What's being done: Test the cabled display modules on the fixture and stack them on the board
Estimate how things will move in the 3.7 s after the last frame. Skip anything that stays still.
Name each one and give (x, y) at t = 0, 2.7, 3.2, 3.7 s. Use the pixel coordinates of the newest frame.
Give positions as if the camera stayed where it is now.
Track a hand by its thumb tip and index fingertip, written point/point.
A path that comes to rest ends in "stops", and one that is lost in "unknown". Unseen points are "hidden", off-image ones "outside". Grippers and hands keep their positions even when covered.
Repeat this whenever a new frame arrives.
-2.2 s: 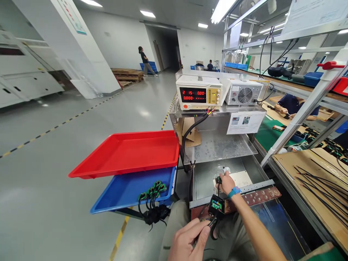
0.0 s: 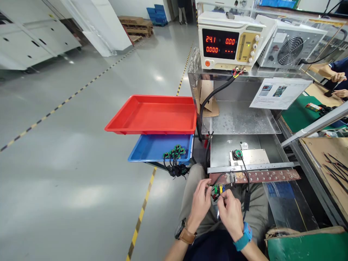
black cabled module with green round connector: (247, 200) (222, 180) (279, 190) (344, 202)
left hand: (211, 187)/(213, 184) (204, 173)/(202, 182) unknown
right hand: (221, 197)/(220, 201) (245, 157)/(243, 155) unknown

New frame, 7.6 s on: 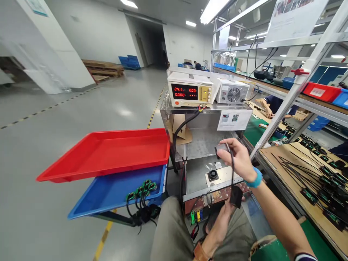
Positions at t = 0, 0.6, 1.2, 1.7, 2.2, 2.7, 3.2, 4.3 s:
black cabled module with green round connector: (235, 196) (187, 204) (207, 188) (223, 214) (227, 213) (218, 185) (220, 201) (225, 212)
right hand: (217, 150)/(220, 143) (209, 175)/(211, 170) (209, 173)/(214, 170) (218, 177)/(217, 170) (212, 174)/(213, 171) (205, 198)/(207, 207) (207, 216)/(207, 220) (200, 218)/(199, 220)

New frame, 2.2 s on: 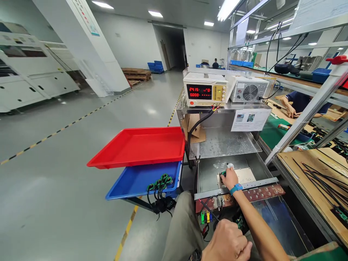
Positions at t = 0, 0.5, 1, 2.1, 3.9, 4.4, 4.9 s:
black cabled module with green round connector: (238, 220) (230, 190) (234, 208) (236, 219) (233, 204) (201, 189) (206, 194)
left hand: (249, 244)/(239, 251) (239, 247)/(239, 251) (209, 211)/(211, 216) (197, 223)/(205, 215) unknown
right hand: (224, 175)/(226, 172) (216, 202)/(217, 211) (217, 221)/(217, 225) (210, 220)/(209, 221) (208, 212)/(208, 212) (227, 176)/(228, 173) (224, 167)/(231, 167)

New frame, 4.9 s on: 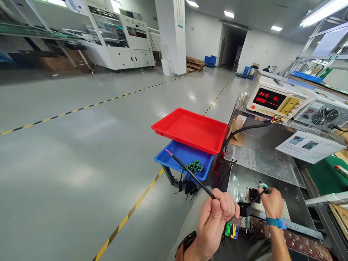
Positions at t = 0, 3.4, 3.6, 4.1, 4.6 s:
black cabled module with green round connector: (244, 210) (204, 193) stops
black cabled module with green round connector: hidden (248, 224) (289, 247) (285, 237) outside
right hand: (262, 187)/(269, 190) (267, 195)/(266, 191) (283, 213)/(269, 211) (279, 242)/(265, 246) outside/(258, 257)

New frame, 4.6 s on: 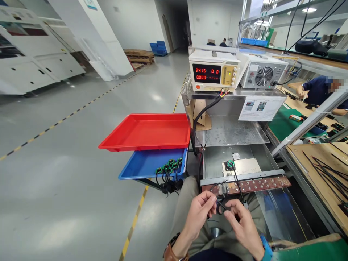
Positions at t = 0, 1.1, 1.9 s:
left hand: (216, 195)/(214, 202) (207, 225)/(205, 229) (204, 202)/(205, 204)
right hand: (226, 212)/(225, 210) (219, 219)/(217, 226) (217, 207)/(215, 209)

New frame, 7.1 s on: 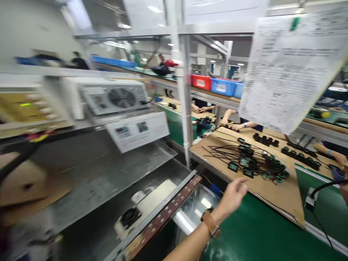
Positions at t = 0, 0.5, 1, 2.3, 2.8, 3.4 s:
left hand: (251, 185)/(249, 180) outside outside outside outside outside

